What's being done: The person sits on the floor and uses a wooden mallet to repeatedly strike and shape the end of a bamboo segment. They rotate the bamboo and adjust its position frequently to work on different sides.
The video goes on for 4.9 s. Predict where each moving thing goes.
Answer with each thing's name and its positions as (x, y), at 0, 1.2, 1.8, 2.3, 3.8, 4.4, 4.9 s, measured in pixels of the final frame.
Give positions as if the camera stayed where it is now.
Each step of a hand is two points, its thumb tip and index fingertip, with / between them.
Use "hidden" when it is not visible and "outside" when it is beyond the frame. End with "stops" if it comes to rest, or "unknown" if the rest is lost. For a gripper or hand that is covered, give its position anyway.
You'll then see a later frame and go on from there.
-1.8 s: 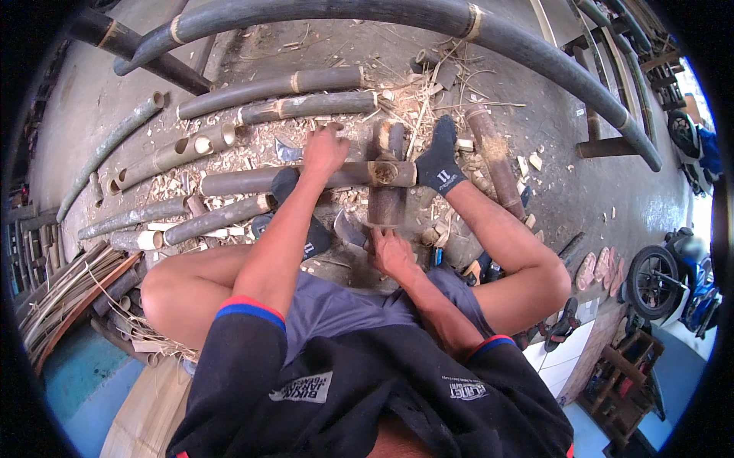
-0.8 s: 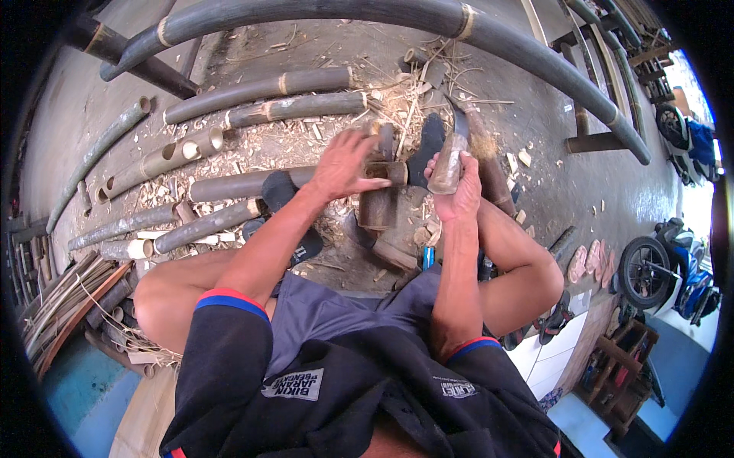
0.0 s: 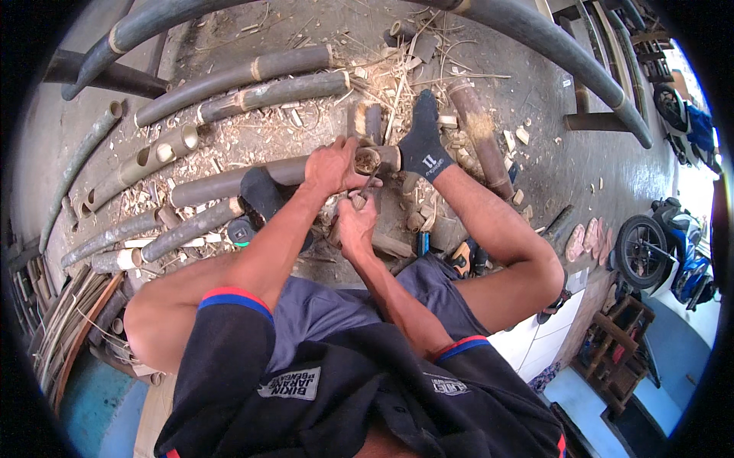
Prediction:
carving knife with brown wooden handle: (359, 200) (393, 195) (371, 202) (336, 198) (372, 202) (389, 225) (391, 82)
left hand: (373, 188)/(352, 145) (365, 185)/(343, 146) (359, 183)/(347, 149) (347, 169)/(343, 153) (353, 185)/(335, 149) (356, 176)/(337, 142) (373, 59)/(391, 105)
right hand: (343, 200)/(351, 194) (388, 205)/(387, 197) (356, 206)/(362, 201) (337, 162)/(336, 171) (354, 204)/(360, 207) (374, 201)/(379, 198) (407, 64)/(398, 73)

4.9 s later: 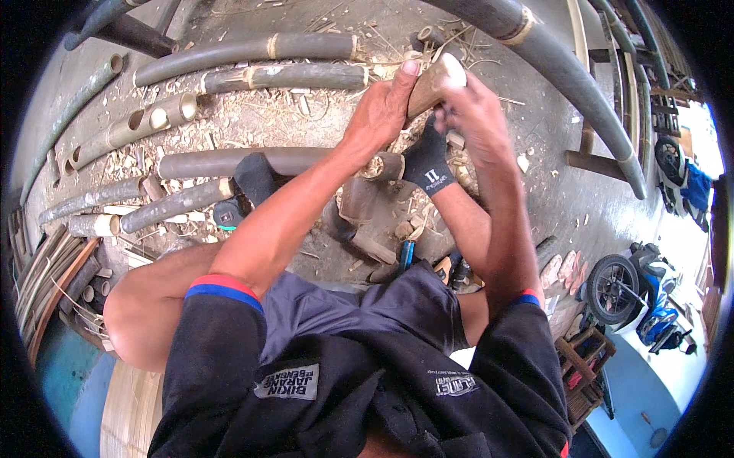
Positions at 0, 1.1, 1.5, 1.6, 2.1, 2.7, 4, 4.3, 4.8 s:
carving knife with brown wooden handle: (419, 95) (423, 177) (383, 107) (353, 109) (295, 159) (414, 147) (427, 164) (361, 206) (398, 180)
left hand: (409, 68)/(410, 115) (438, 167)/(403, 185) (377, 108)/(378, 128) (359, 124)/(362, 127) (328, 165)/(320, 150) (414, 127)/(398, 165) (475, 132)/(436, 140) (359, 158)/(349, 133) (337, 178)/(338, 146)
right hand: (443, 83)/(427, 86) (443, 145)/(441, 152) (375, 85)/(385, 85) (338, 97)/(352, 91) (288, 171)/(289, 154) (427, 110)/(422, 114) (421, 183)/(442, 165) (347, 208)/(354, 207) (387, 198)/(399, 186)

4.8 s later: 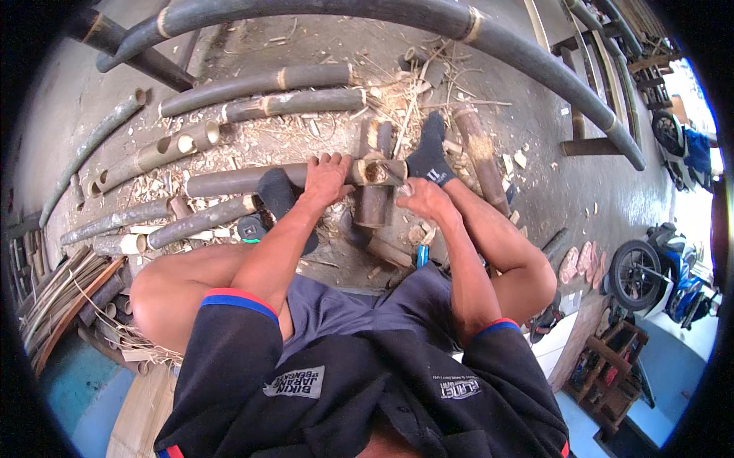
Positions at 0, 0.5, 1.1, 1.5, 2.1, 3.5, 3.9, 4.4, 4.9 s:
carving knife with brown wooden handle: (405, 189) (409, 234) (412, 222) (405, 221) (415, 223) stops
short mottled grey bamboo tube: (294, 102) (294, 102) (294, 102) (293, 106) (322, 65) (402, 126) (402, 149) (424, 129) (286, 130)
left hand: (349, 190)/(348, 161) (351, 189)/(349, 160) (357, 188)/(348, 158) (314, 119)/(310, 92) (335, 92)/(305, 71) (428, 156)/(395, 117) (417, 160)/(396, 122) (447, 159)/(422, 107) (319, 143)/(315, 110)
right hand: (396, 203)/(406, 193) (403, 244)/(414, 232) (409, 227)/(417, 216) (395, 228)/(401, 213) (378, 241)/(388, 229) (492, 140)/(497, 86) (332, 107)/(384, 88) (511, 109)/(505, 86) (366, 254)/(378, 243)

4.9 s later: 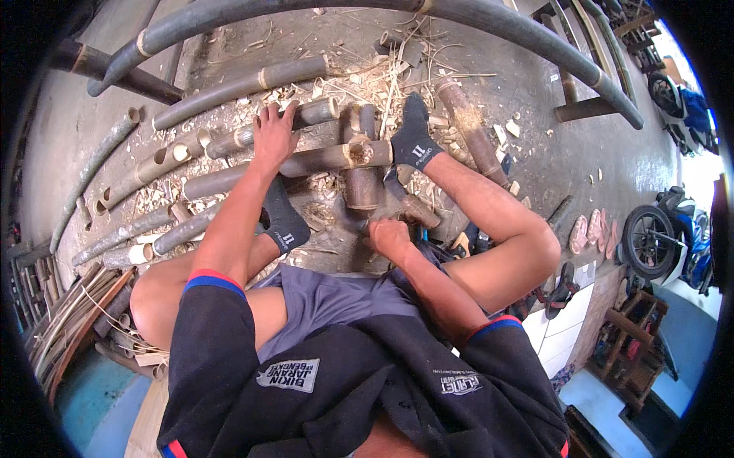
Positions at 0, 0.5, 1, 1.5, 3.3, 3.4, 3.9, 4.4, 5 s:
curved sickle knife with pale wooden handle: (367, 229) (365, 235) (384, 191) (378, 188) (369, 182) (375, 179) (394, 162) (399, 154) (329, 173)
left hand: (305, 134)/(298, 104) (343, 166)/(336, 136) (350, 172)/(335, 139) (367, 171)/(342, 145) (371, 166)/(344, 139) (374, 164)/(342, 140) (377, 155)/(342, 146) (372, 161)/(345, 141) (338, 162)/(331, 150)
right hand: (367, 240)/(378, 228) (364, 244)/(374, 226) (379, 200)/(382, 194) (368, 199)/(372, 198) (361, 179)/(362, 186) (366, 178)/(366, 186) (385, 169)/(388, 179) (388, 170)/(397, 175) (331, 148)/(329, 156)

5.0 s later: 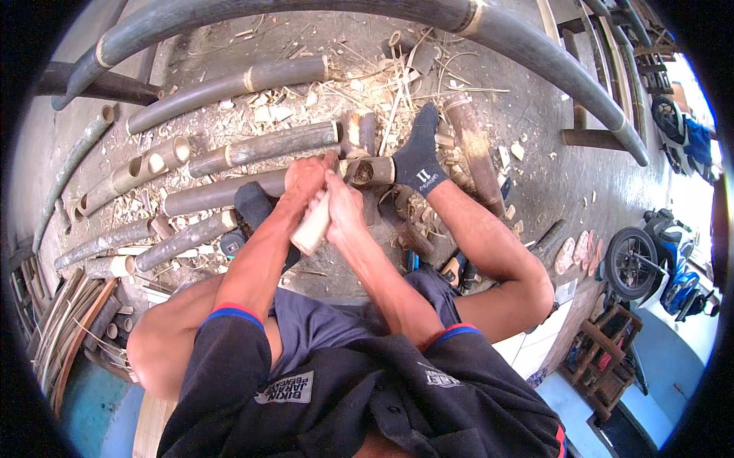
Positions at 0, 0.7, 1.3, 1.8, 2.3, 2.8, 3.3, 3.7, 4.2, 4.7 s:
curved sickle knife with pale wooden handle: (322, 206) (401, 189) (402, 117) (380, 114) (295, 164) (363, 126) (411, 163) (382, 130) (287, 186) (410, 142)
left hand: (328, 178)/(321, 164) (349, 194)/(329, 159) (408, 106)/(388, 130) (364, 105)/(368, 143) (325, 172)/(318, 163) (356, 119)/(377, 146) (422, 165)/(394, 180) (390, 114)/(374, 147) (308, 169)/(320, 153) (402, 139)/(393, 165)
right hand: (324, 171)/(321, 181) (380, 199)/(389, 196) (460, 97)/(425, 102) (372, 88)/(374, 91) (274, 174)/(278, 158) (341, 97)/(347, 104) (432, 136)/(430, 141) (391, 89)/(391, 93) (268, 186)/(273, 172) (414, 111)/(412, 118)

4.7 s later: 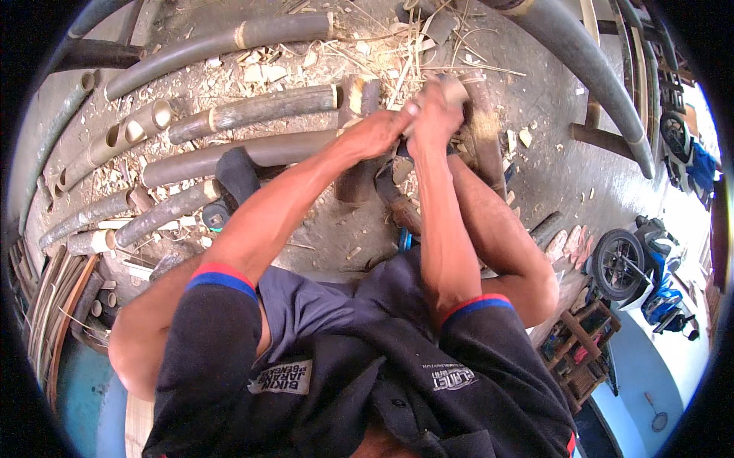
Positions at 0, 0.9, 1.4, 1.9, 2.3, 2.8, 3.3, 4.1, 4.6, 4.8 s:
curved sickle knife with pale wooden handle: (419, 114) (367, 99) (402, 179) (341, 196) (390, 181) (343, 201) (351, 231) (344, 243) stops
brown bamboo segment with a carved hole: (270, 150) (270, 150) (270, 150) (265, 152) (265, 154) (264, 152) (261, 159) (228, 183) stops
worn brown wooden club mallet: (485, 131) (485, 131) (485, 131) (485, 131) (485, 131) (485, 131) (485, 131) (487, 129) (489, 137) (516, 150)
left hand: (410, 111)/(395, 136) (352, 96)/(356, 106) (438, 115)/(405, 102) (351, 159)/(340, 112) (368, 155)/(343, 108) (342, 158)/(330, 115) (329, 162)/(319, 128) (184, 105)/(166, 100) (149, 187)/(144, 189) (140, 191)/(137, 185)
right hand: (428, 81)/(424, 88) (338, 54)/(344, 56) (394, 182)/(407, 170) (328, 188)/(337, 179) (380, 182)/(383, 175) (337, 167)/(336, 174) (350, 229)/(352, 216) (485, 148)/(499, 131) (419, 88)/(390, 75) (415, 85)/(391, 74)

